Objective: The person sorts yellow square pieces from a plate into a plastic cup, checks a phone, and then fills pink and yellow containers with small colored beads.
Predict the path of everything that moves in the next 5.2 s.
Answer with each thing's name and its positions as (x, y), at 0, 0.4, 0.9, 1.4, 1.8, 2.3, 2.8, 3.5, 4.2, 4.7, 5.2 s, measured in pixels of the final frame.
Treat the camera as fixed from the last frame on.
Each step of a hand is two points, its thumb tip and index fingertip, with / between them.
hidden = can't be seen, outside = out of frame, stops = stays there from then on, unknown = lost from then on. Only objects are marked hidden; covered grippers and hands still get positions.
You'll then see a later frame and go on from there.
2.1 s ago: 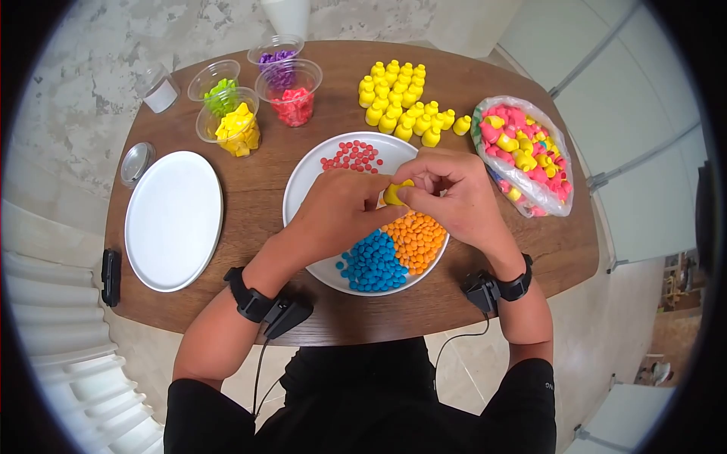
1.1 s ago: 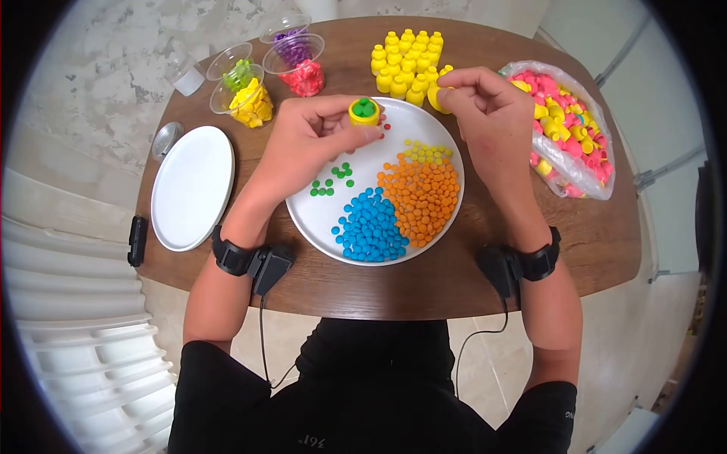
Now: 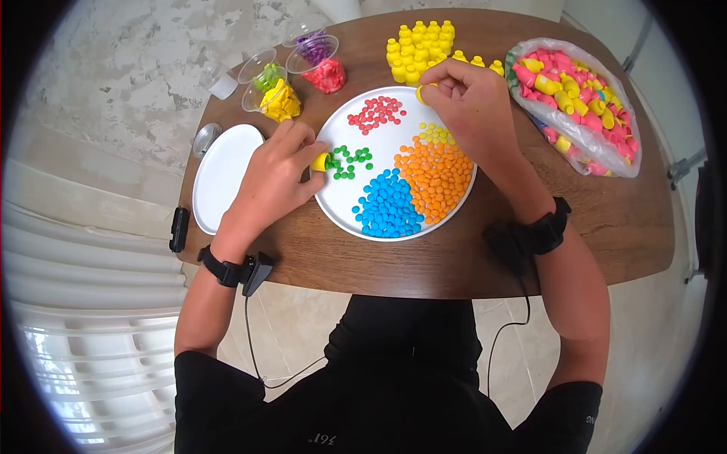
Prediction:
small yellow bottle: (321, 162) (329, 156) (389, 111) (384, 121) (438, 76) hidden hidden hidden hidden hidden hidden
yellow bottle cap: (424, 93) (424, 94) (401, 104) (395, 115) (448, 73) hidden hidden hidden hidden hidden hidden
small yellow bottle: (496, 70) (496, 70) (496, 70) (496, 70) (496, 70) (496, 70) (463, 94) (409, 133) (378, 133) (376, 113) (364, 129)
yellow bottle cap: (498, 64) (498, 64) (498, 64) (498, 64) (498, 64) (498, 64) (468, 80) (407, 117) hidden hidden (391, 104)
left hand: (316, 173)/(323, 151) (314, 160)/(326, 144) (395, 127)/(398, 103) (385, 139)/(393, 109) (392, 127)/(392, 88) (377, 121)/(372, 111) (372, 122)/(371, 114) (400, 143)/(399, 115) (385, 142)/(387, 130) (383, 131)/(382, 134) (385, 131)/(386, 139)
right hand: (427, 92)/(429, 90) (427, 92)/(427, 89) (408, 100)/(402, 99) (394, 119)/(389, 108) (442, 82)/(444, 72) (512, 57)/(517, 54) (500, 67)/(507, 70) (404, 118)/(407, 110) (399, 114)/(403, 113) (393, 123)/(409, 119) (398, 115)/(412, 116)

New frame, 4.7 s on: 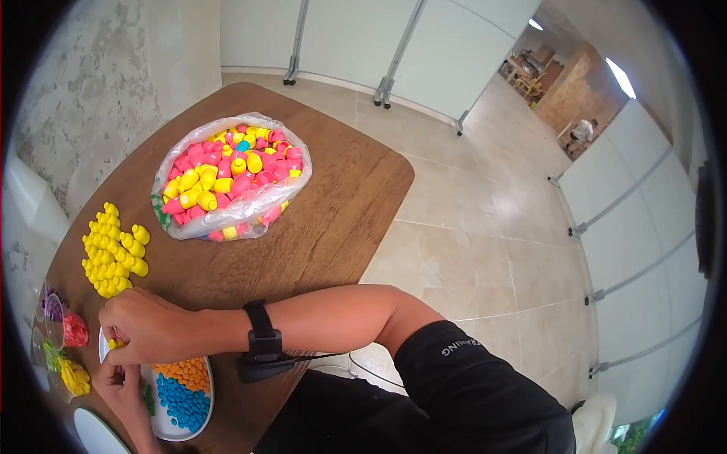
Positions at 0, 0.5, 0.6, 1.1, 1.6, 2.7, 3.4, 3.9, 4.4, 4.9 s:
small yellow bottle: (116, 345) (122, 360) (124, 358) (124, 362) (123, 365) (114, 334) (129, 405) (131, 413) (125, 390) (121, 365)
yellow bottle cap: hidden (112, 342) (111, 342) (106, 343) (108, 343) (112, 319) (114, 316) (114, 319) (113, 318) (118, 334)
left hand: (130, 353)/(132, 355) (130, 354)/(136, 358) (131, 354)/(137, 358) (126, 355)/(128, 359) (130, 357)/(128, 355) (123, 352)/(112, 335) (140, 413)/(125, 401) (136, 418)/(123, 413) (122, 413)/(116, 403) (130, 379)/(115, 358)
right hand: (123, 356)/(128, 341) (120, 350)/(126, 339) (119, 350)/(126, 340) (117, 356)/(122, 342) (117, 353)/(122, 341) (105, 318)/(111, 315) (104, 314)/(114, 306) (105, 318)/(115, 307) (106, 322)/(114, 307) (110, 331)/(120, 325)

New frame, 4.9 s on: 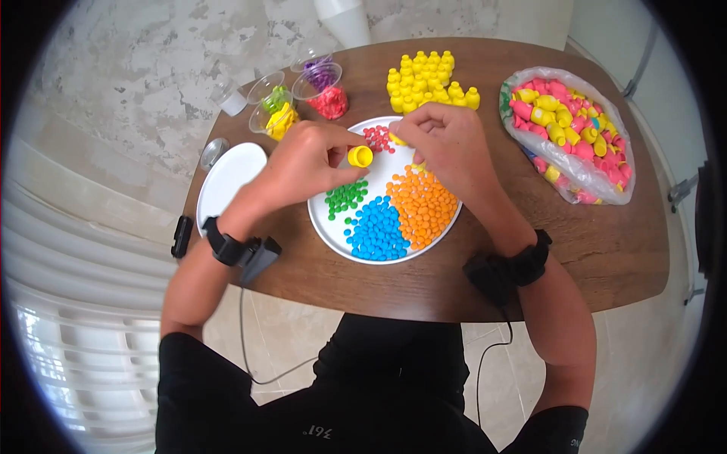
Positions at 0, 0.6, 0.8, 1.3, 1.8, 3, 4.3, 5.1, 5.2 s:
small yellow bottle: (360, 157) (377, 157) (372, 151) (433, 106) hidden hidden hidden hidden hidden
yellow bottle cap: (396, 136) (383, 149) (379, 144) (446, 94) hidden hidden hidden hidden hidden
small yellow bottle: (453, 117) (453, 117) (453, 117) (453, 117) (453, 117) (404, 163) (400, 158) (346, 207) (343, 216)
yellow bottle cap: (453, 106) (453, 106) (453, 106) (453, 106) (453, 106) (393, 153) (385, 144) (423, 115) (421, 118)
left hand: (359, 172)/(365, 147) (379, 172)/(382, 155) (377, 165)/(374, 153) (379, 153)/(372, 135) (360, 137)/(356, 146) (392, 181)/(393, 152) (396, 176)/(394, 168) (348, 221)/(356, 196) (342, 231)/(350, 207)
right hand: (394, 127)/(404, 133) (379, 159)/(385, 146) (371, 158)/(379, 144) (436, 105)/(451, 99) (572, 85)/(583, 83) (393, 150)/(392, 144) (385, 129)/(385, 130) (426, 106)/(430, 108) (423, 107)/(427, 111)

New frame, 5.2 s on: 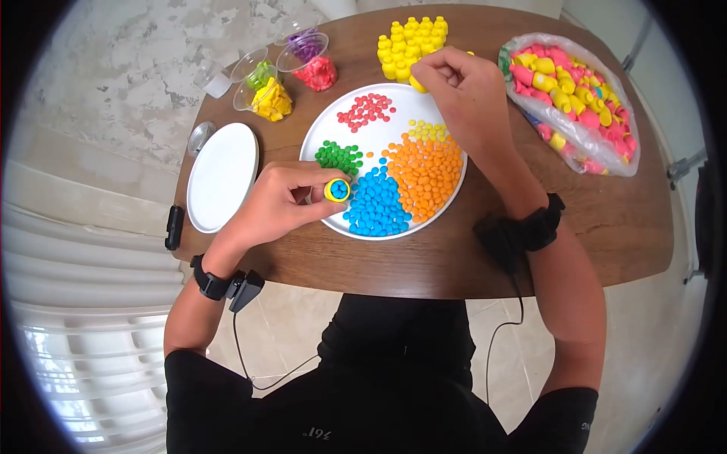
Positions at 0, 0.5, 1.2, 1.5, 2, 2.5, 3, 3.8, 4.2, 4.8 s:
small yellow bottle: (337, 191) (348, 194) (345, 193) (350, 187) (368, 173) (372, 142) (381, 143) (351, 181) (363, 186) (389, 102)
yellow bottle cap: (417, 82) (415, 85) (415, 87) (413, 90) (415, 91) hidden hidden (414, 92) (416, 91) (398, 91)
left hand: (337, 208)/(344, 181) (337, 206)/(349, 182) (327, 203)/(340, 179) (342, 207)/(348, 178) (364, 194)/(369, 169) (374, 160)/(371, 147) (383, 160)/(382, 148) (354, 196)/(359, 180) (362, 204)/(367, 185) (395, 119)/(386, 115)
right hand: (418, 70)/(423, 75) (414, 74)/(420, 77) (422, 75)/(422, 78) (419, 77)/(419, 80) (421, 76)/(421, 80) (421, 76)/(422, 79) (420, 76)/(423, 80) (419, 79)/(421, 80) (418, 76)/(424, 78) (407, 79)/(406, 78)

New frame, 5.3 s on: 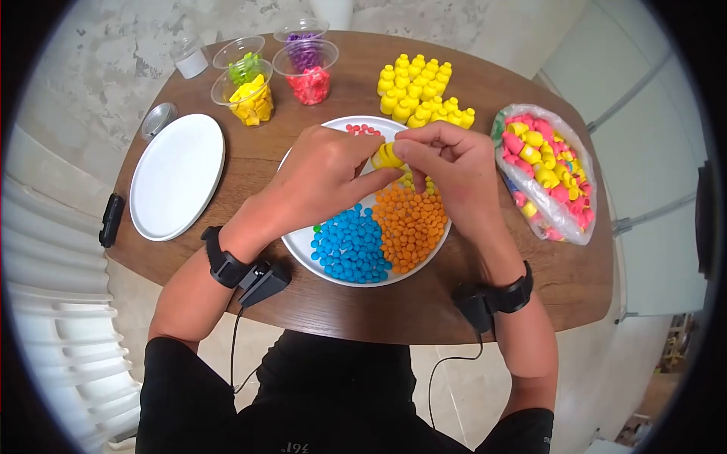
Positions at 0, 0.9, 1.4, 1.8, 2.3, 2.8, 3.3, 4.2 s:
small yellow bottle: (467, 119) (467, 119) (467, 119) (466, 125) (392, 149) (380, 161) (388, 163) (408, 159)
yellow bottle cap: (470, 112) (470, 112) (470, 112) (473, 122) (419, 149) (401, 160) (403, 156) (463, 120)
left hand: (387, 174)/(385, 150) (381, 157)/(380, 131) (370, 145)/(365, 137) (366, 147)/(362, 143) (388, 182)/(390, 145) (394, 185)/(382, 169) (393, 188)/(399, 154) (399, 173)/(382, 160)
right hand: (398, 146)/(395, 144) (537, 109)/(535, 111) (502, 117)/(507, 101) (471, 128)/(475, 115) (419, 158)/(416, 143) (400, 169)/(395, 151) (405, 153)/(397, 145) (470, 121)/(473, 115)

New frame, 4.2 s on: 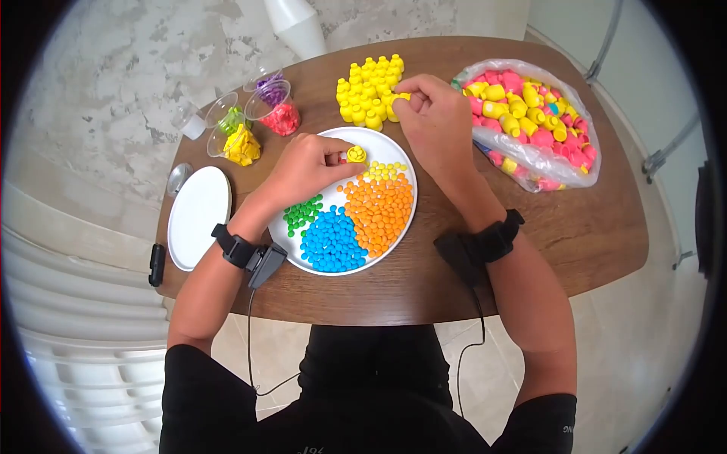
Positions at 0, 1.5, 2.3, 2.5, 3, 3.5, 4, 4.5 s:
small yellow bottle: (356, 155) (360, 159) (355, 155) (353, 154) (349, 151) (334, 164) (322, 162) hidden
yellow bottle cap: (398, 103) (399, 106) (391, 118) (382, 124) (357, 143) (342, 158) (329, 153) hidden
left hand: (359, 170)/(346, 163) (353, 165)/(347, 149) (349, 165)/(348, 153) (351, 155)/(351, 148) (358, 166)/(333, 158) (344, 178)/(323, 171) (332, 173)/(320, 158) (335, 165)/(329, 147)
right hand: (399, 102)/(403, 95) (395, 107)/(398, 102) (387, 119)/(389, 115) (386, 116)/(390, 112) (364, 136)/(361, 136) (343, 164)/(340, 159) (329, 162)/(329, 153) (497, 71)/(504, 69)

